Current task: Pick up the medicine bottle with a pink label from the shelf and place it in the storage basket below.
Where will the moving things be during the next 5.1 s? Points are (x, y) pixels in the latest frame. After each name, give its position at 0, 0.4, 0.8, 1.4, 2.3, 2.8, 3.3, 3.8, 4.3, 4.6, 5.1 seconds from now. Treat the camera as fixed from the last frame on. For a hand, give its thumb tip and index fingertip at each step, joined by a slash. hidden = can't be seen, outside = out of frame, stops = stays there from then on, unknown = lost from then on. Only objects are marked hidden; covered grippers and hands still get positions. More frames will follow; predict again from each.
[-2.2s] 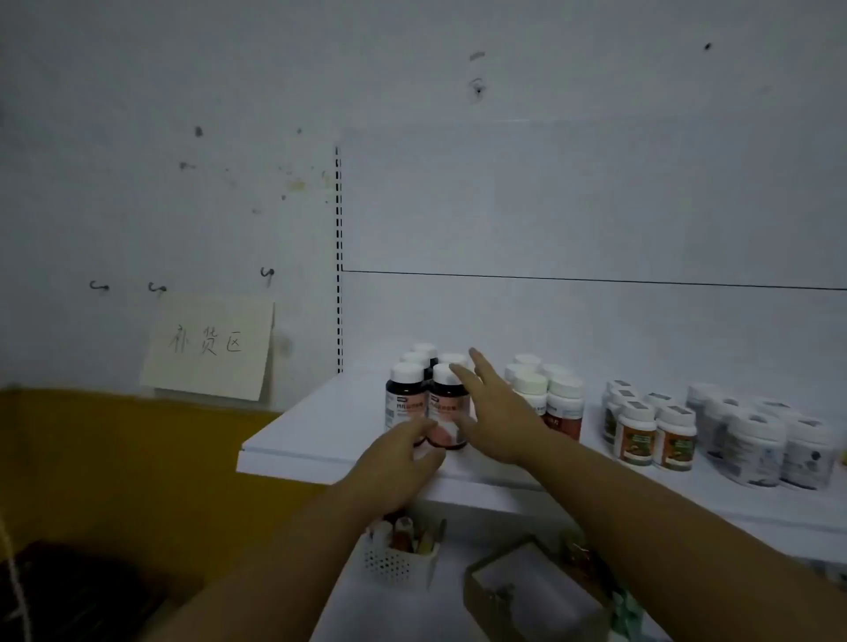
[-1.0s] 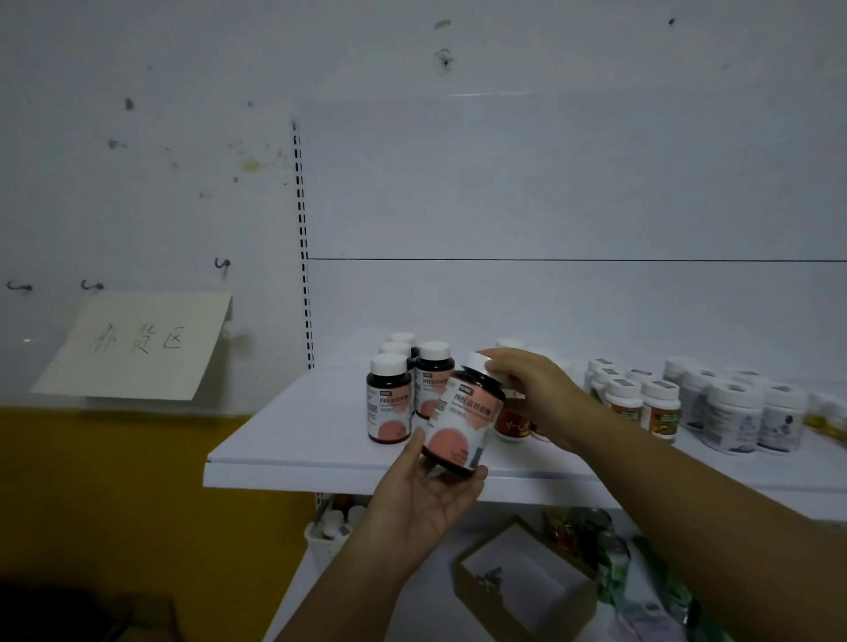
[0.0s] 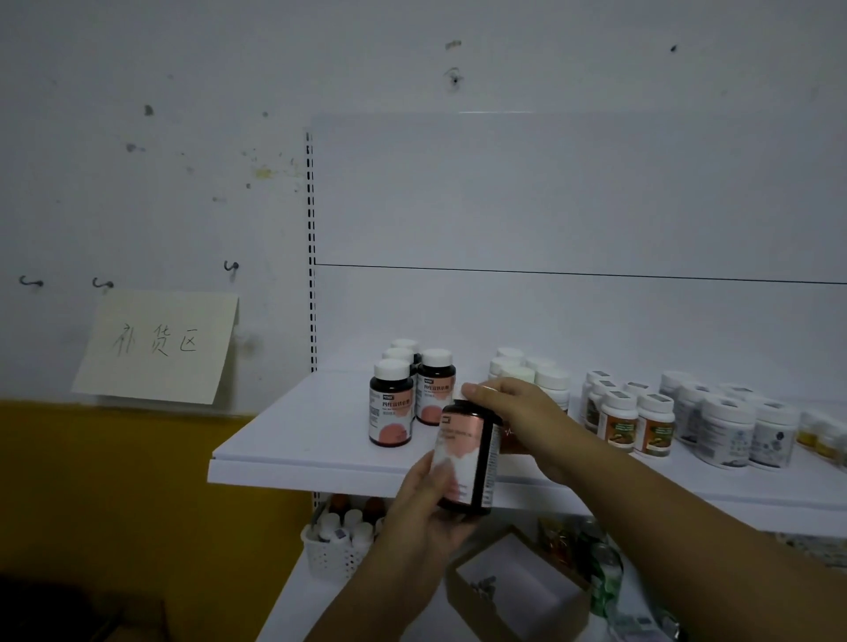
dark medicine bottle with pink label: (467, 454) (452, 446) (445, 438) (452, 415) (429, 383) stops
dark medicine bottle with pink label: (390, 404) (390, 404) (390, 404) (391, 404) (386, 385) (439, 405) (452, 415) (441, 426) (428, 419) (418, 418) (384, 399)
left hand: (454, 461)/(463, 452) (446, 475)/(453, 451) (463, 468)/(439, 435) (394, 368)/(389, 344) (382, 340)/(379, 338) (427, 352)/(425, 354) (452, 354)/(442, 346) (447, 363)/(439, 373) (437, 374)/(430, 371) (437, 392)/(430, 371) (402, 389)/(381, 360)
right hand: (461, 383)/(462, 396) (458, 384)/(451, 394) (453, 388)/(453, 385) (436, 419)/(466, 385) (437, 384)/(432, 392) (469, 396)/(435, 411) (482, 403)/(434, 423) (452, 418)/(437, 415) (431, 432)/(437, 395) (396, 439)/(429, 386) (453, 349)/(456, 341)

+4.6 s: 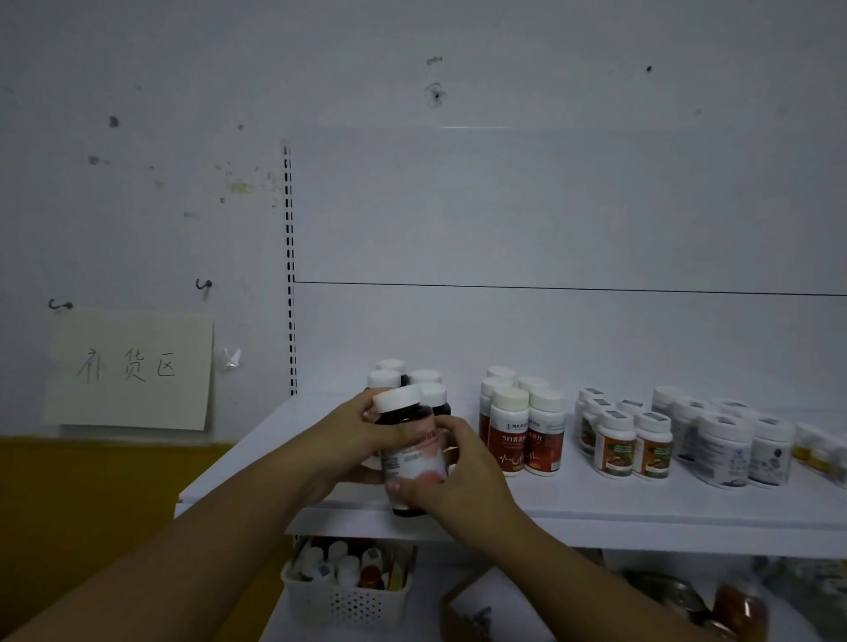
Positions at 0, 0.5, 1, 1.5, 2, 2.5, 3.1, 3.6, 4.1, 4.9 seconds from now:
dark medicine bottle with pink label: (410, 453) (371, 429) (380, 431) stops
dark medicine bottle with pink label: (425, 377) (425, 377) (404, 380) (437, 311) (451, 398) (463, 429) (426, 405) (393, 376) (431, 306) (405, 373)
left hand: (430, 424)/(421, 399) (390, 418)/(367, 386) (394, 434)/(376, 396) (380, 378)/(389, 382) (410, 391)/(459, 412) (462, 447)/(444, 426) (435, 436)/(437, 411) (459, 445)/(415, 398) (387, 352)/(381, 344) (384, 360)/(372, 358)
right hand: (386, 479)/(420, 416) (444, 373)/(447, 363) (412, 378)/(426, 376) (464, 281)/(481, 273) (453, 318)/(462, 351) (460, 360)/(471, 394) (463, 349)/(465, 360) (453, 326)/(452, 339) (453, 271)/(461, 268) (418, 358)/(420, 346)

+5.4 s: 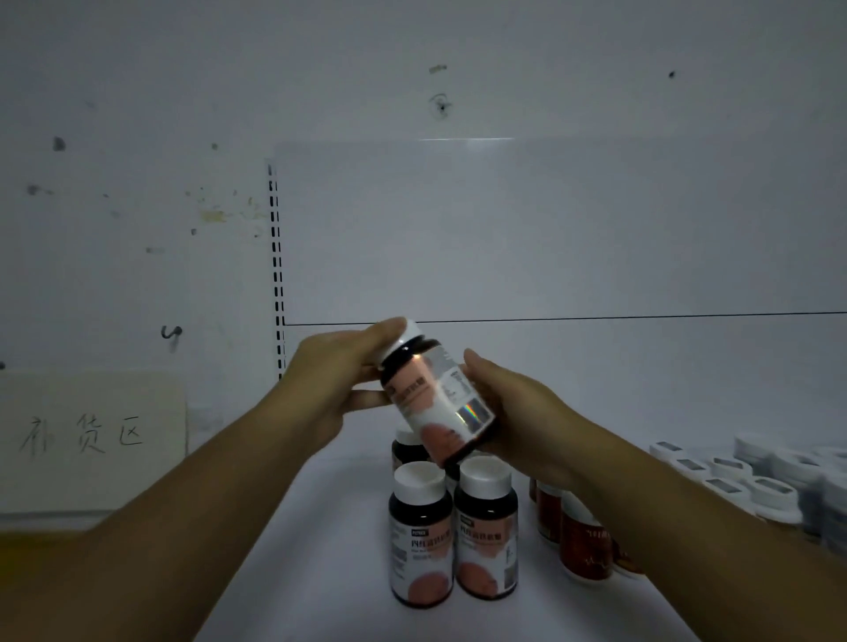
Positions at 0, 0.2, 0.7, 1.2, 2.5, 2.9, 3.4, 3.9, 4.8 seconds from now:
dark medicine bottle with pink label: (434, 393) (472, 418) (497, 442) (478, 416) (417, 364) (392, 422) (409, 452) (418, 454) (418, 454)
dark medicine bottle with pink label: (409, 447) (409, 447) (409, 447) (409, 447) (409, 447) (409, 447) (418, 414) (427, 384) outside
left hand: (406, 321)/(408, 338) (439, 331)/(439, 359) (462, 361)/(467, 383) (446, 353)/(458, 349) (399, 305)/(404, 305) (384, 379)/(384, 366) (405, 447)/(403, 431) (365, 419)/(362, 398) outside
right hand: (459, 355)/(429, 380) (481, 371)/(434, 404) (515, 391)/(461, 414) (503, 409)/(447, 405) (421, 392)/(437, 342) (465, 407)/(461, 403) (431, 438)/(403, 424) (436, 349)/(444, 346) outside

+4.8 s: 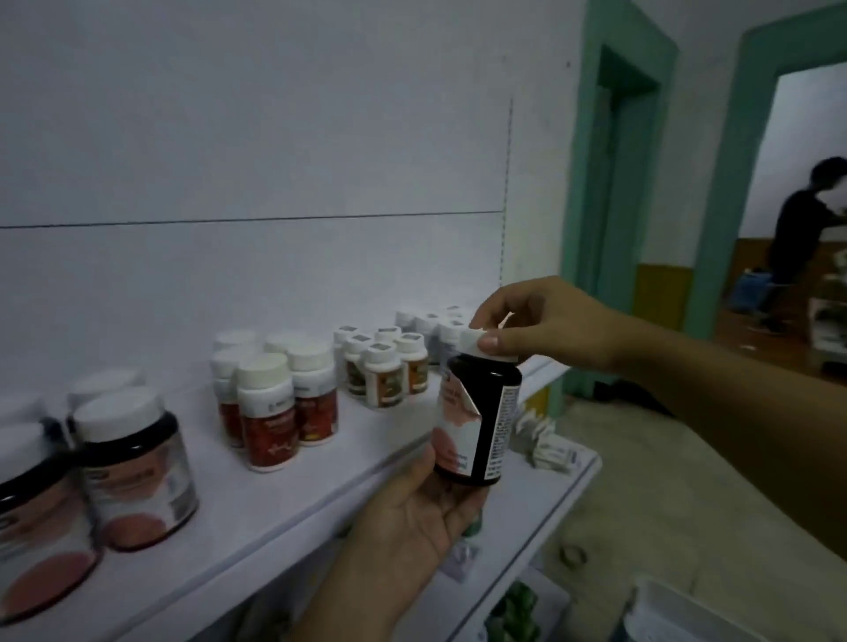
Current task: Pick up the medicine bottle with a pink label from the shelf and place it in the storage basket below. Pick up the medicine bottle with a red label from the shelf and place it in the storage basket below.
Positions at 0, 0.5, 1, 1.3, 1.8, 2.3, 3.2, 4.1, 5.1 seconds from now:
dark medicine bottle with pink label: (476, 410) (655, 480) (671, 593) (654, 598) (697, 549) hidden hidden hidden hidden
white medicine bottle with red label: hidden hidden hidden hidden hidden hidden (363, 397) (375, 456) (380, 413)
left hand: (451, 465)/(472, 440) (619, 487)/(635, 499) (641, 558)/(643, 560) (632, 563)/(628, 555) (642, 468)/(617, 437) (508, 404)/(492, 356) (296, 458)/(303, 450) (315, 494)/(363, 489) (367, 480)/(346, 447)
right hand: (473, 340)/(472, 336) (672, 454)/(670, 450) (667, 577)/(671, 564) (652, 593)/(654, 574) (638, 486)/(627, 450) (500, 448)/(477, 395) (374, 354)/(376, 330) (390, 392)/(368, 369) (382, 417)/(364, 393)

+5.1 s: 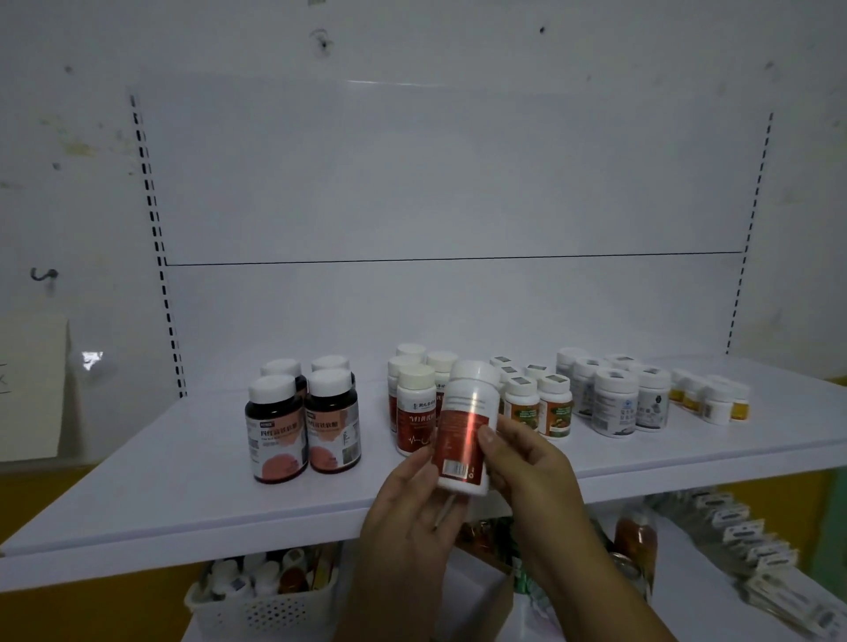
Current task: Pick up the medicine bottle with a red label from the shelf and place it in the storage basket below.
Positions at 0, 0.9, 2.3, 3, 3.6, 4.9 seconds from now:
white medicine bottle with red label: (466, 428) (469, 404) (460, 378) stops
white medicine bottle with red label: (416, 409) (423, 410) (474, 444) (465, 453) (462, 422) (417, 407)
left hand: (444, 477)/(447, 450) (438, 441)/(428, 405) (447, 383)/(443, 382) (462, 392)/(459, 379) (449, 388)/(439, 362) (435, 436)/(408, 381)
right hand: (475, 434)/(471, 412) (457, 425)/(464, 395) (495, 425)/(453, 447) (470, 443)/(438, 436) (474, 435)/(452, 416) (438, 345)/(444, 331)

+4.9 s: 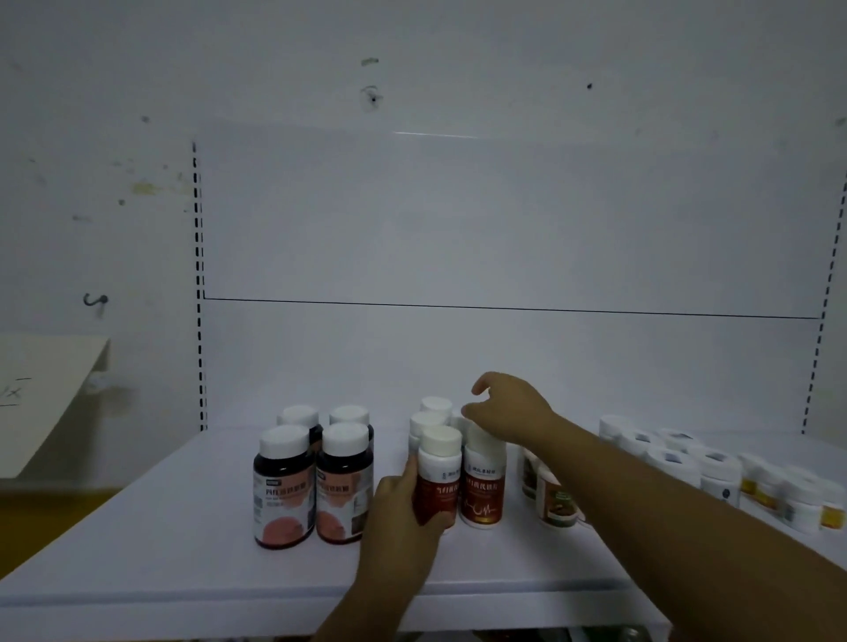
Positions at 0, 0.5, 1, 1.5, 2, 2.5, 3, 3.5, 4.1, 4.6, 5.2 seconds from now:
white medicine bottle with red label: (438, 477) (437, 475) (416, 464) (416, 464) (416, 464) (416, 464) (440, 479) (439, 479) (439, 476) (441, 480) (432, 457)
white medicine bottle with red label: (471, 421) (472, 400) (481, 429) (455, 469) (446, 485) (473, 495) (517, 405) (479, 381) (459, 422) stops
white medicine bottle with red label: (423, 428) (423, 428) (423, 428) (423, 428) (423, 428) (423, 428) (423, 428) (423, 428) (423, 428) (411, 434) (496, 427)
left hand: (455, 512)/(431, 443) (439, 497)/(404, 437) (432, 456)/(441, 450) (415, 478)/(450, 482) (440, 526)/(449, 481) (482, 564)/(449, 489) (503, 522)/(444, 440) (464, 501)/(411, 443) (454, 501)/(419, 453) (453, 505)/(415, 461) (458, 468)/(443, 444)
right hand: (465, 405)/(473, 388) (464, 372)/(490, 363) (487, 351)/(487, 379) (467, 369)/(453, 408) (471, 378)/(451, 416) (499, 387)/(476, 402) (535, 349)/(537, 332) (477, 350)/(481, 333) (446, 398)/(452, 384) (402, 402)/(420, 391) (497, 353)/(492, 367)

